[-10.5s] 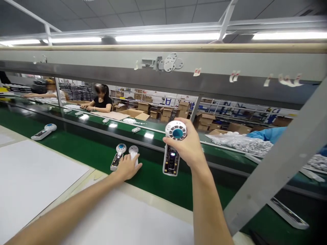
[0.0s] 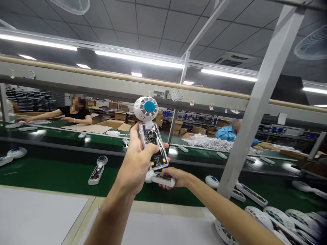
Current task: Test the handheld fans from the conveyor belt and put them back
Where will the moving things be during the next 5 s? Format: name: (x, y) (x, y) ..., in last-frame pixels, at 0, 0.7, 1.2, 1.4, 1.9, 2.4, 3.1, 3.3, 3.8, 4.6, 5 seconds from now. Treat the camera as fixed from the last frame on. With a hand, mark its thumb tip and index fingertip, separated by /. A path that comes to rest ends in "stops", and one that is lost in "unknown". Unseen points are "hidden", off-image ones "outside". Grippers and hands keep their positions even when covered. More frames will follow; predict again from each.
white handheld fan with blue hub: (151, 133) (149, 132) (165, 137) (167, 139) (168, 140) (169, 141) (168, 141) (168, 141) (168, 143) stops
white handheld fan with blue hub: (160, 179) (173, 140) (181, 143) (181, 143) (180, 143) (182, 144) (184, 144) (183, 144) (180, 147) stops
left hand: (162, 144)/(147, 123) (159, 143)/(145, 121) (173, 149)/(159, 126) (176, 151)/(161, 126) (178, 156)/(161, 126) (178, 154)/(164, 130) (177, 153)/(164, 130) (178, 152)/(163, 130) (178, 153)/(165, 131) (175, 157)/(164, 132) (175, 159)/(165, 133)
right hand: (160, 173)/(158, 179) (175, 144)/(174, 132) (185, 147)/(186, 131) (187, 147)/(189, 130) (187, 153)/(188, 130) (188, 150)/(188, 131) (190, 152)/(188, 132) (190, 152)/(188, 132) (187, 153)/(184, 133) (184, 157)/(181, 135) (187, 158)/(184, 135)

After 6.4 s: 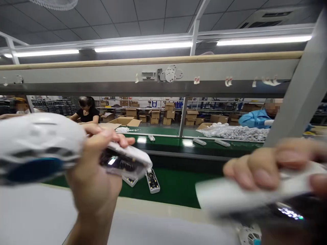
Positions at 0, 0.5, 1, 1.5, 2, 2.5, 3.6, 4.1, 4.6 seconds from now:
white handheld fan with blue hub: (82, 151) (151, 144) (158, 150) (160, 174) (156, 175) (152, 176) (135, 161) stops
white handheld fan with blue hub: (204, 144) (212, 150) (205, 155) (175, 174) (164, 174) (158, 174) (154, 164) stops
white handheld fan with blue hub: (130, 180) (130, 180) (130, 180) (130, 180) (130, 180) (130, 180) (130, 180) (135, 161) (141, 141)
white handheld fan with blue hub: (152, 179) (152, 179) (152, 179) (152, 179) (152, 179) (152, 179) (152, 179) (155, 162) (160, 141)
left hand: (108, 128)/(105, 136) (162, 140)/(134, 120) (166, 144)/(145, 123) (157, 159)/(156, 148) (154, 157)/(153, 159) (151, 155)/(151, 158) (102, 158)/(97, 154) unknown

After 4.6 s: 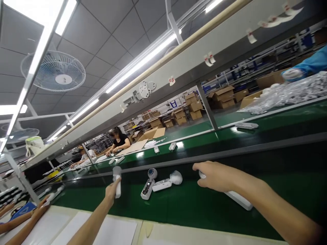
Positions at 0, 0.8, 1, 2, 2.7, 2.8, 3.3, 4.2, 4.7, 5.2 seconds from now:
white handheld fan with blue hub: (117, 181) hidden hidden (142, 153) (147, 155) (147, 155) (142, 155) (132, 162) (102, 189) (105, 183)
white handheld fan with blue hub: (119, 184) (176, 141) (181, 140) (188, 138) (182, 140) (182, 139) (177, 143) (160, 156) (207, 175) (214, 185)
left hand: (121, 175)/(121, 180) (162, 151)/(160, 140) (160, 152)/(162, 142) (152, 163)/(144, 145) (162, 169)/(150, 145) (161, 169)/(150, 144) (159, 171)/(148, 145) (154, 167)/(147, 148) (129, 161)/(129, 166) (146, 161)/(141, 160)
right hand: (201, 180)/(192, 170) (172, 157)/(168, 142) (180, 148)/(174, 139) (185, 158)/(182, 131) (184, 157)/(182, 128) (184, 157)/(182, 127) (183, 160)/(181, 128) (186, 156)/(180, 133) (192, 152)/(198, 143) (198, 146)/(202, 151)

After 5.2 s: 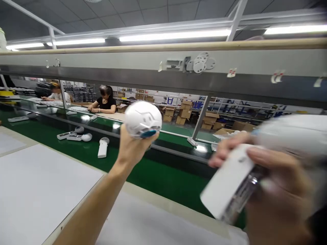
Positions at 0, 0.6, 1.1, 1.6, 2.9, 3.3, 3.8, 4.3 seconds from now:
white handheld fan with blue hub: (142, 124) (137, 159) (120, 157) stops
white handheld fan with blue hub: (258, 167) (182, 178) (163, 177) stops
white handheld fan with blue hub: (103, 148) (103, 148) (85, 140) (67, 126) (159, 114) (159, 118) (156, 116) (162, 121)
white handheld fan with blue hub: (259, 195) (259, 195) (235, 173) (206, 146) (209, 124) (210, 126) (208, 126) (207, 128)
left hand: (160, 128)/(154, 126) (140, 154)/(136, 153) (99, 146)/(95, 143) (125, 130)/(126, 135) (164, 129)/(155, 113) (166, 133)/(160, 117) (163, 129)/(156, 113) (165, 135)/(162, 120)
right hand: (235, 138)/(225, 143) (174, 168)/(179, 167) unknown

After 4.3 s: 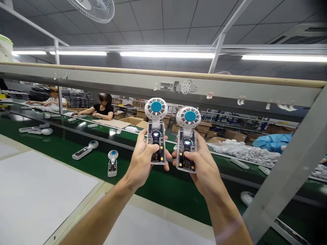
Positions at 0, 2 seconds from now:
white handheld fan with blue hub: (156, 131) (146, 143)
white handheld fan with blue hub: (188, 140) (196, 165)
left hand: (159, 143)/(157, 130) (154, 145)/(142, 131)
right hand: (183, 149)/(189, 130) (191, 152)/(191, 152)

